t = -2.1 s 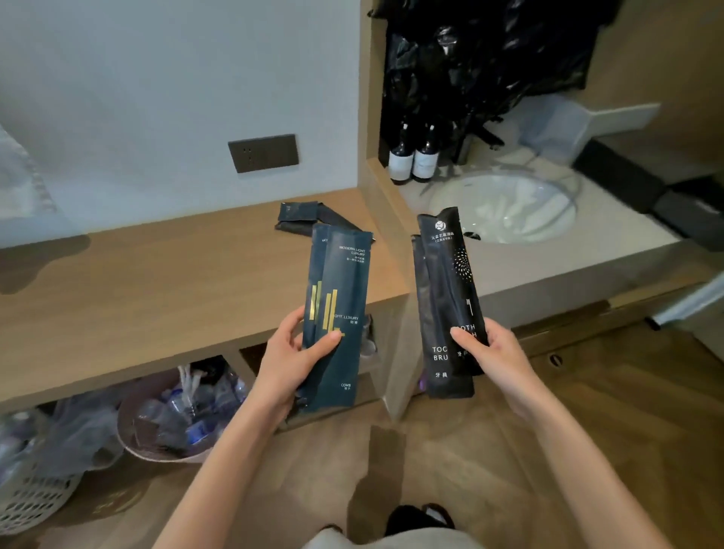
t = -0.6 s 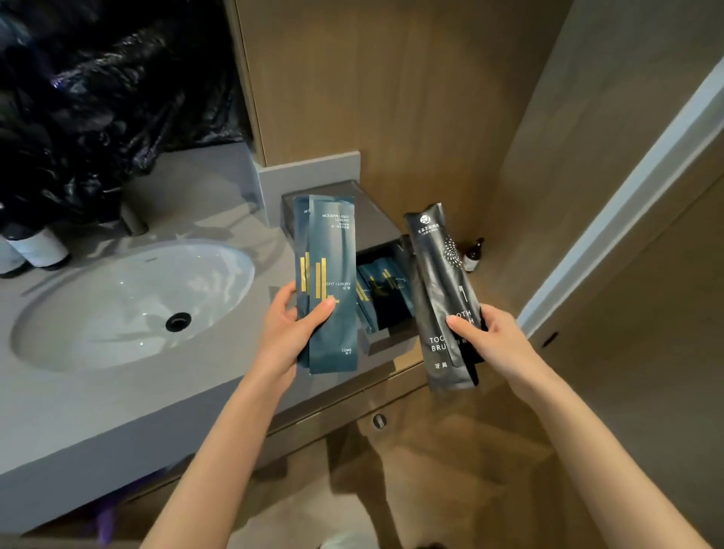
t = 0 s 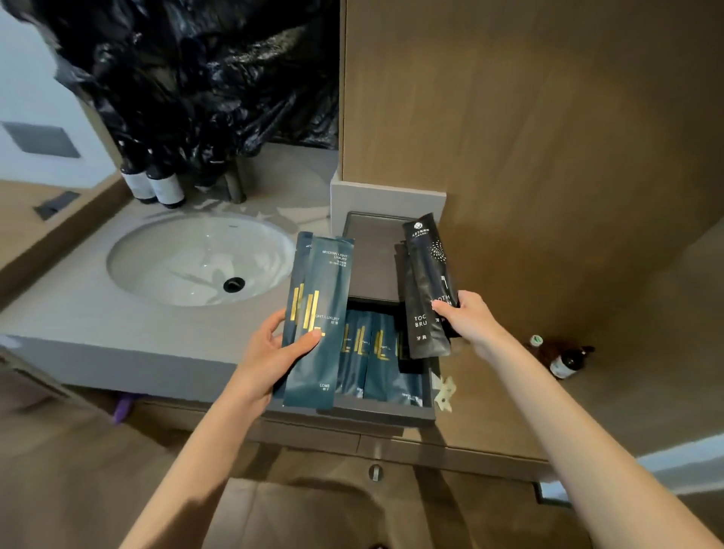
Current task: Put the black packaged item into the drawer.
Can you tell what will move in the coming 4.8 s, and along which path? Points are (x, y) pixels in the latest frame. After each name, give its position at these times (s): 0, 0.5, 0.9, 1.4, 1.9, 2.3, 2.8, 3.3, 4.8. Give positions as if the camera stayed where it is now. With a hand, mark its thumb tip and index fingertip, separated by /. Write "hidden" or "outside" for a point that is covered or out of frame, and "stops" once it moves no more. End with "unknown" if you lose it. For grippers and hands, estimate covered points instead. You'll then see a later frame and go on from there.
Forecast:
long teal packet: (320, 323) (320, 310) (343, 303) (402, 332) (413, 369) (401, 363) (409, 365) (404, 361) (398, 357)
long teal packet: (296, 308) (290, 303) (318, 292) (325, 348) (347, 357) (356, 349) (353, 336) (351, 335) (360, 366)
black toothbrush packet: (433, 275) (410, 257) (414, 256) stops
black toothbrush packet: (416, 303) (395, 270) (388, 263) (388, 263) (388, 263) (388, 263) (388, 263) (388, 263) (394, 257)
left hand: (324, 334)/(311, 309) (317, 327)/(305, 305) (346, 321)/(329, 295) (324, 342)/(337, 339) (349, 352)/(357, 349) (354, 347)/(354, 314) (367, 378)/(375, 353) (375, 376)/(376, 354) (394, 298)/(397, 309)
right hand: (432, 302)/(437, 311) (413, 274)/(423, 264) (371, 275)/(367, 293) (410, 319)/(397, 323) (414, 357)/(418, 358) (410, 342)/(411, 353) (414, 330)/(425, 353) (423, 325)/(430, 326) (411, 278)/(420, 266)

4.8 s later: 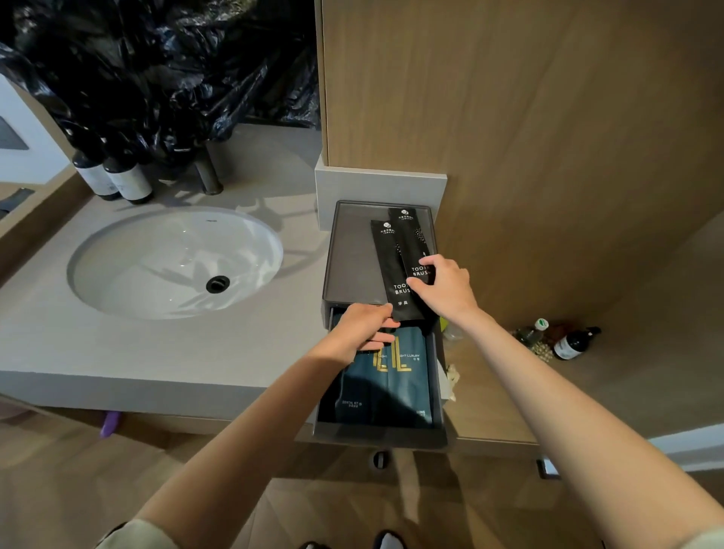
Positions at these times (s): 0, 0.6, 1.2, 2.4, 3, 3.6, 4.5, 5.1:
black toothbrush packet: (413, 249) (416, 254) (428, 303) (430, 375) (407, 366) (385, 359) (373, 367) (368, 362)
black toothbrush packet: (394, 269) (383, 283) (354, 400) (356, 365) (358, 348) (350, 363) (348, 352) (344, 356)
left hand: (393, 303)/(397, 313) (381, 318)/(367, 328) (338, 407)/(314, 423) (377, 389)/(374, 357) (376, 388)/(374, 340) (350, 373)/(356, 338) (359, 379)/(362, 343) (351, 384)/(353, 346)
right hand: (411, 278)/(420, 261) (421, 282)/(427, 255) (456, 340)/(440, 305) (459, 410)/(435, 373) (417, 396)/(405, 356) (377, 395)/(371, 350) (380, 390)/(368, 347) (380, 383)/(375, 344)

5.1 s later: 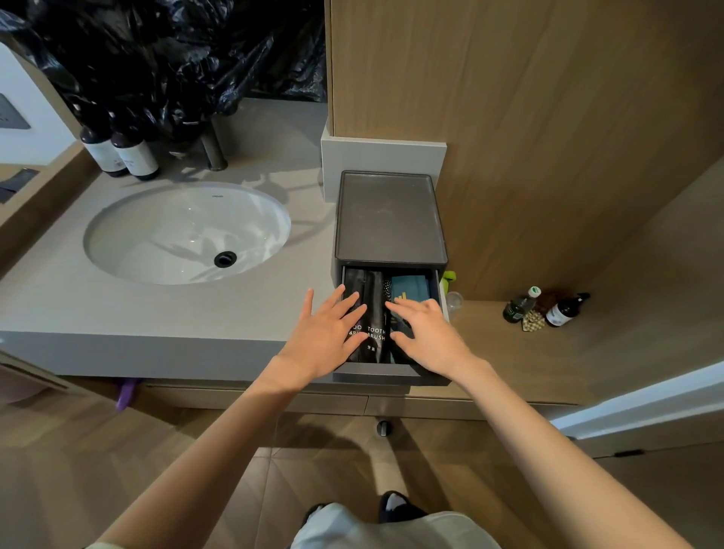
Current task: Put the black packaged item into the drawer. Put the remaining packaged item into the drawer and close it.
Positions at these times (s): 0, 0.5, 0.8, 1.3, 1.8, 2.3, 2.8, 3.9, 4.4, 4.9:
black toothbrush packet: hidden hidden hidden hidden (8, 204) (8, 204) (8, 204) outside outside outside
square teal sachet: (17, 180) (17, 180) (17, 180) (17, 180) (17, 180) (17, 180) (17, 180) (18, 200) outside outside
left hand: (366, 328)/(366, 298) (370, 336)/(369, 313) (378, 333)/(372, 309) (277, 330)/(272, 298) outside outside outside (16, 197)/(41, 182) outside/(0, 182) outside
right hand: (392, 329)/(386, 296) (409, 337)/(404, 314) (414, 334)/(409, 308) (358, 303)/(342, 276) (44, 321)/(30, 315) outside outside outside/(13, 226) outside/(8, 227) outside

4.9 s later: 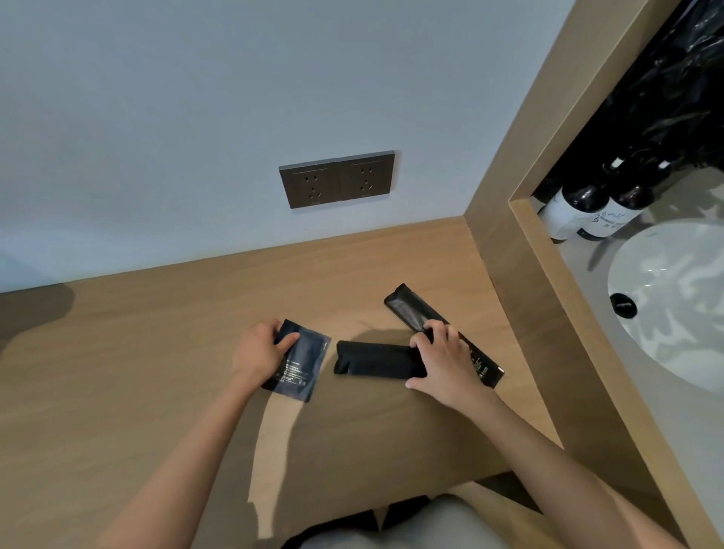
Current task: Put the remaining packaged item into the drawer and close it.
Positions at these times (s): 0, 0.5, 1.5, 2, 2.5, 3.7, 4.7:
black toothbrush packet: (394, 361) (402, 380) (442, 362) (543, 413) outside outside outside
black toothbrush packet: (439, 331) (439, 331) (432, 334) (497, 369) outside outside outside
square teal sachet: (297, 360) (310, 343) (325, 342) (397, 359) outside outside outside
left hand: (295, 332)/(279, 343) (293, 313)/(284, 331) (318, 332)/(317, 324) (390, 356)/(390, 335) outside outside outside
right hand: (404, 381)/(411, 345) (402, 391)/(413, 364) (442, 383)/(456, 340) (527, 408)/(538, 378) outside outside outside

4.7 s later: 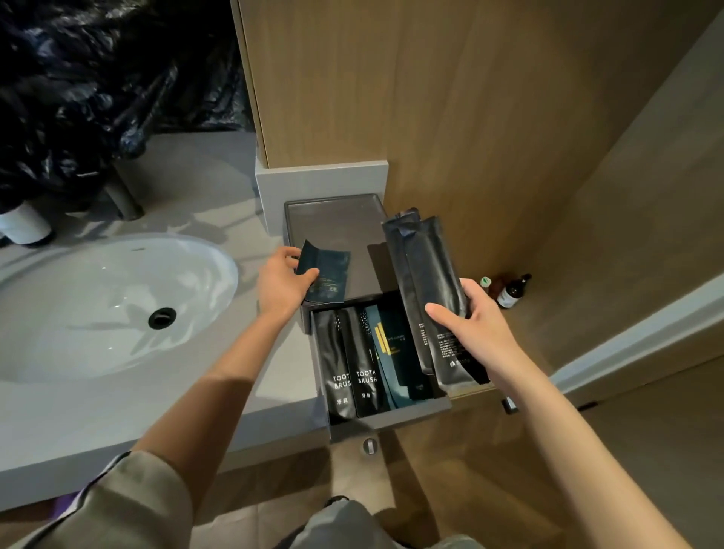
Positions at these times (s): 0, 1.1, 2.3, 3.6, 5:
black toothbrush packet: (442, 303) (368, 305) (390, 358) (384, 357) (382, 362)
black toothbrush packet: (409, 294) (381, 259) (501, 338) (416, 356) (404, 352)
left hand: (316, 267)/(298, 253) (363, 286)/(369, 275) (381, 340)/(360, 329) (397, 370)/(389, 334) (370, 384)/(359, 345)
right hand: (429, 303)/(432, 285) (387, 303)/(386, 264) (483, 321)/(481, 326) (418, 330)/(409, 322) (399, 376)/(387, 336)

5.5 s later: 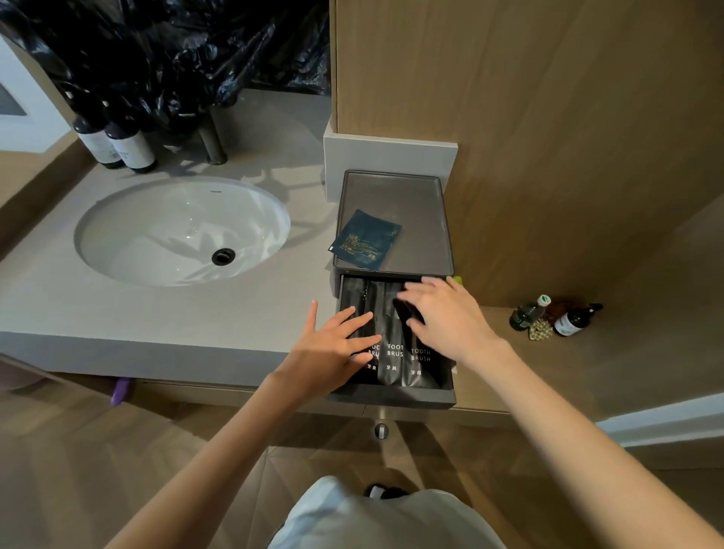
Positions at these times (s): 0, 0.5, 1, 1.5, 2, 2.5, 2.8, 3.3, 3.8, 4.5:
square teal sachet: (365, 239) (364, 238) (406, 227) (405, 277) (400, 334) (424, 347) (425, 353) (433, 357) stops
left hand: (363, 360)/(373, 342) (363, 353)/(366, 328) (364, 347)/(367, 311) (372, 286)/(366, 265) (375, 308)/(367, 294) (406, 320)/(402, 304) (401, 331)/(400, 298) (375, 347)/(378, 314) (385, 347)/(379, 314) (345, 387)/(349, 366)
right hand: (407, 315)/(394, 285) (365, 275)/(355, 237) (425, 218)/(414, 218) (421, 289)/(430, 287) (416, 344)/(424, 348) (443, 356)/(443, 339) (443, 355)/(444, 332) (443, 356)/(445, 324) (434, 359)/(434, 324) (431, 379)/(423, 355)

